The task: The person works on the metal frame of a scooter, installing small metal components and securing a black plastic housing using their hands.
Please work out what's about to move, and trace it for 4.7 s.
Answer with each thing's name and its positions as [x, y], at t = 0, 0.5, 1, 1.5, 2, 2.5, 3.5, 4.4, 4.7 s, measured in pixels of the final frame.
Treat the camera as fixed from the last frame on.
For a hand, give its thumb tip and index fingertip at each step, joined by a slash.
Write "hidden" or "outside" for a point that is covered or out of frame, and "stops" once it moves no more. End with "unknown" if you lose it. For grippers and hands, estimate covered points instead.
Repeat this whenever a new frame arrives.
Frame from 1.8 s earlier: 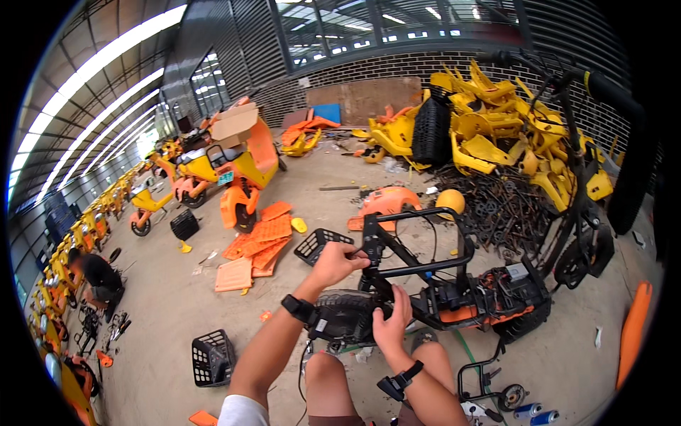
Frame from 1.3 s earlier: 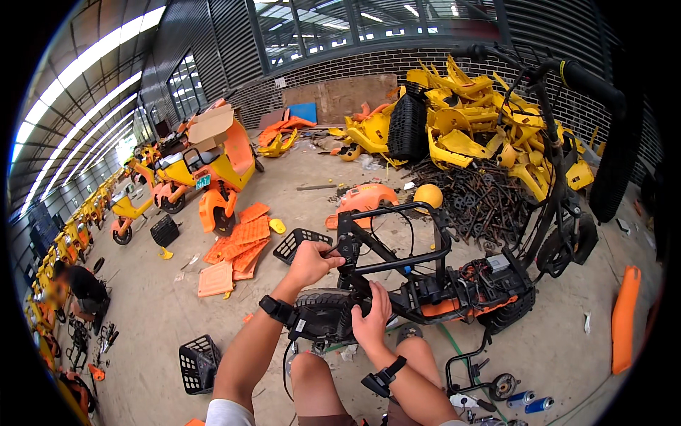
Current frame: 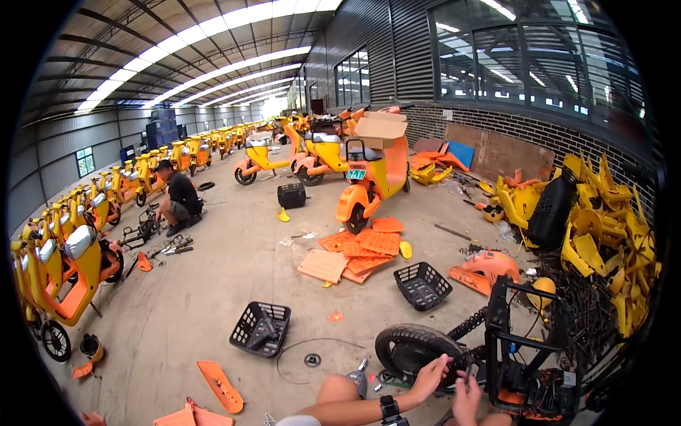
flat dark metal wrench: hidden hidden hidden hidden [483, 342] [476, 286] hidden [455, 307] [449, 312]
black socket wrench: [469, 359] [467, 369] [465, 379] [468, 380] [460, 381] hidden hidden hidden hidden
left hand: [448, 357]/[455, 363] [463, 381]/[465, 387] [458, 383]/[459, 387] [459, 383]/[460, 384] [454, 384]/[457, 382] [437, 378]/[439, 379] [457, 386]/[458, 386] [441, 396]/[438, 396] [440, 400]/[434, 400]
right hand: [462, 380]/[458, 377] [511, 377]/[509, 360] [521, 324]/[504, 313] [517, 331]/[503, 316] [489, 327]/[486, 327] [493, 281]/[482, 274] [524, 320]/[503, 312] [476, 301]/[478, 298] [463, 302]/[460, 287]

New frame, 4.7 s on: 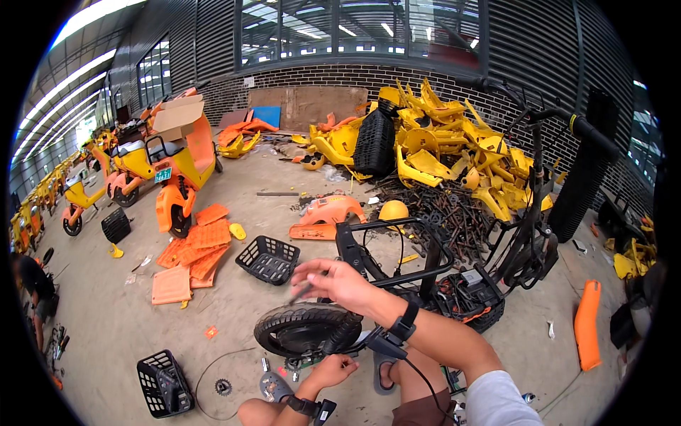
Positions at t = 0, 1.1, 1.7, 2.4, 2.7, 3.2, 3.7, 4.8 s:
black socket wrench: hidden [344, 353] [340, 358] [359, 347] [368, 341] [368, 341] [368, 340] [342, 358]
left hand: [358, 366]/[353, 368] [365, 372]/[360, 365] [363, 375]/[359, 367] [366, 374]/[360, 367] [371, 369]/[366, 363] [361, 368]/[358, 362] [361, 369]/[358, 363] [365, 373]/[361, 361]
right hand: [311, 275]/[300, 260] [393, 263]/[361, 264] [396, 268]/[366, 266] [388, 271]/[368, 266] [373, 277]/[366, 272] [350, 266]/[348, 248] [346, 259]/[356, 238] [395, 308]/[371, 279]

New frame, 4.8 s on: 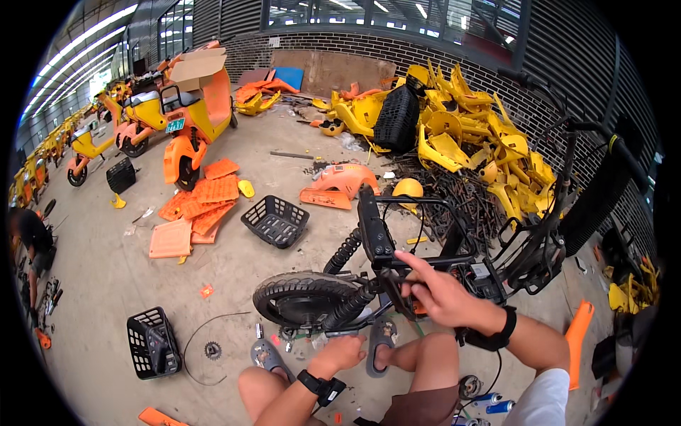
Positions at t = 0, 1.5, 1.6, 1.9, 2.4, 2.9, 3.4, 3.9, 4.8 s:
black socket wrench: [343, 333] hidden hidden hidden [370, 320] [343, 331] stops
left hand: [364, 353]/[362, 339] [368, 341]/[364, 338] [367, 340]/[364, 337] [367, 339]/[365, 334] [369, 342]/[367, 339] [359, 353]/[360, 340] [359, 358]/[360, 341] [359, 358]/[357, 341] [355, 348]/[355, 334]
right hand: [416, 290]/[397, 254] [401, 247]/[395, 235] [401, 247]/[395, 235] [383, 236]/[379, 225] [383, 225]/[381, 215] [429, 230]/[432, 180] [408, 238]/[397, 231] [403, 246]/[387, 242] [373, 256]/[368, 256]

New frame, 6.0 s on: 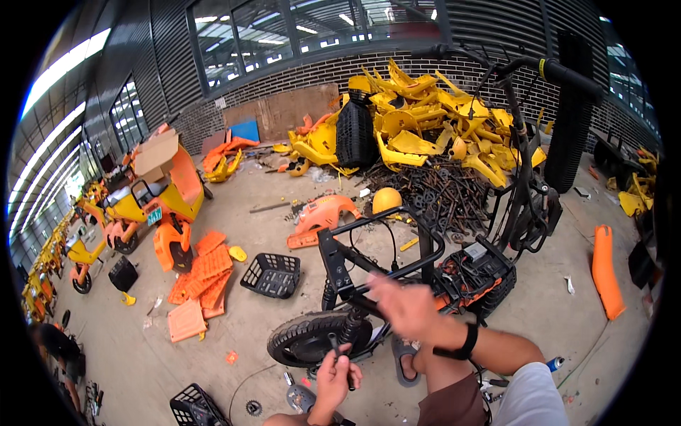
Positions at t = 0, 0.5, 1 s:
black socket wrench: [339, 357] [338, 325] [337, 324]
left hand: [344, 356]/[352, 348] [336, 297]/[351, 307] [336, 289]/[348, 301]
right hand: [382, 301]/[375, 282] [394, 246]/[399, 246] [388, 244]/[393, 245]

